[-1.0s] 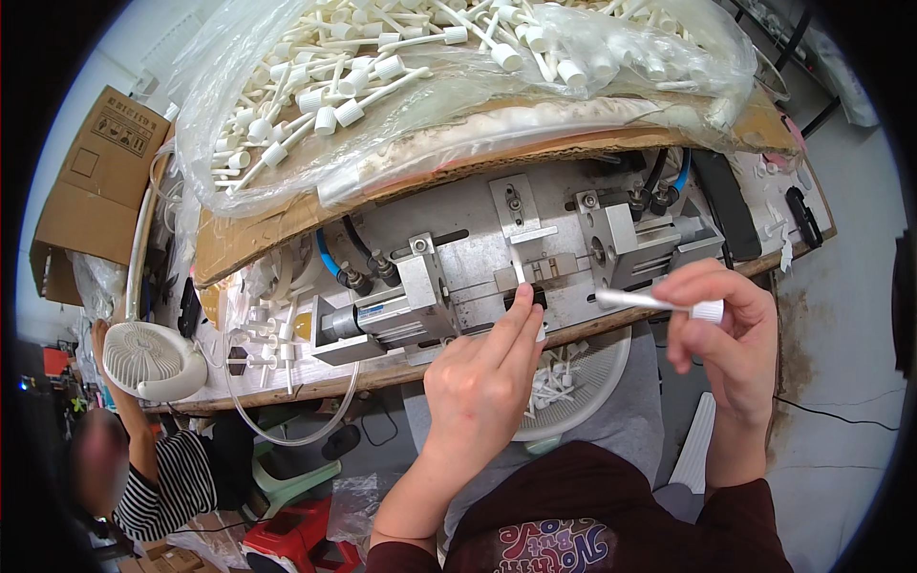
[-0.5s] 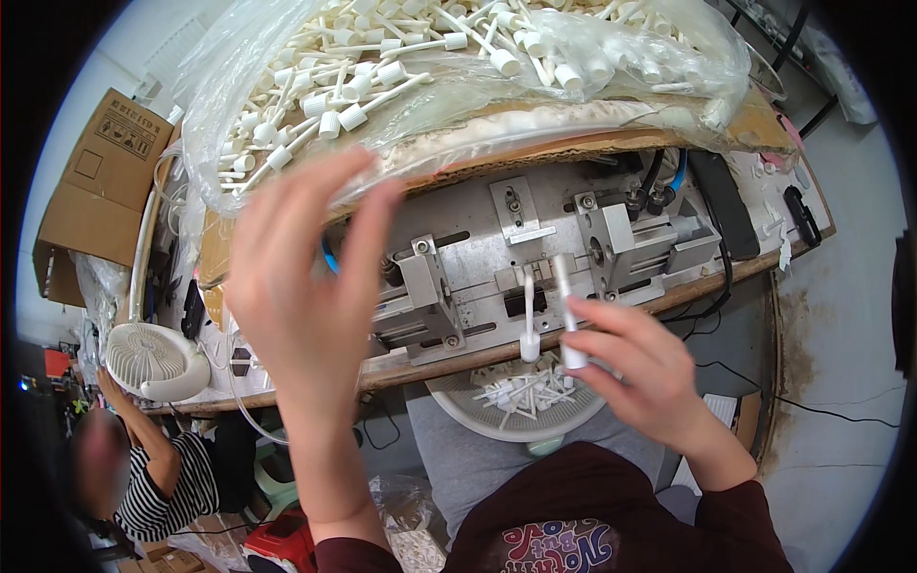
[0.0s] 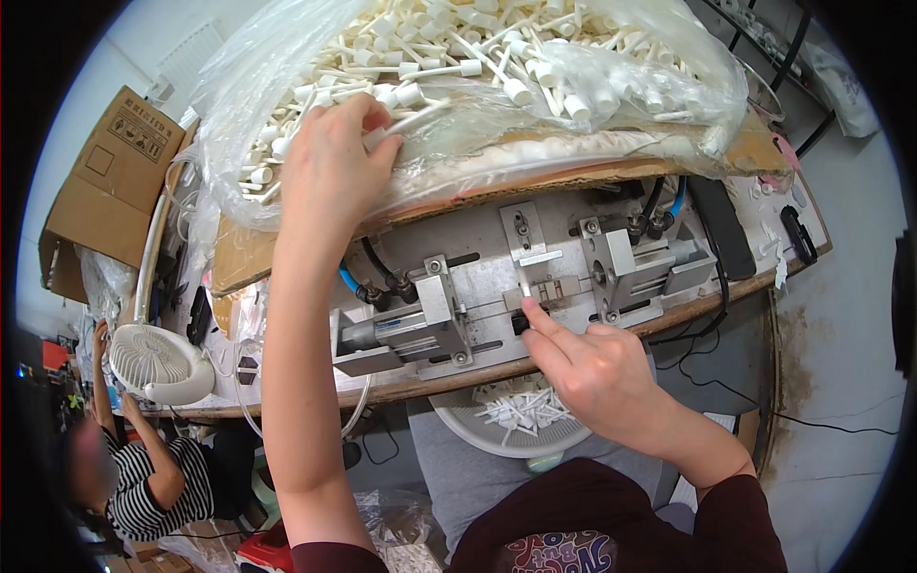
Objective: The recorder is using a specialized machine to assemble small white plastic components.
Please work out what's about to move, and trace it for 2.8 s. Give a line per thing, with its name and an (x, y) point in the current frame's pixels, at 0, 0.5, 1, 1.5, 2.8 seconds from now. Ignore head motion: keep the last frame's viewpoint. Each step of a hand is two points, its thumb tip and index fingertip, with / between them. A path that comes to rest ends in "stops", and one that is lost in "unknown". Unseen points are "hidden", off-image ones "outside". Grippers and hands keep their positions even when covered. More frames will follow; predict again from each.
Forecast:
white plastic applicator cap: (526, 289) (523, 351) hidden hidden hidden
white plastic applicator cap: (401, 126) (311, 280) (467, 349) (518, 300) hidden
white plastic applicator cap: hidden hidden hidden (439, 97) (562, 119)
left hand: (389, 138)/(377, 125) (358, 319)/(318, 294) (494, 396)/(478, 360) (534, 368)/(532, 345) (416, 109)/(412, 79)
right hand: (552, 362)/(545, 341) (361, 137)/(385, 84) (344, 159)/(339, 111) (446, 127)/(427, 105) (562, 154)/(553, 136)

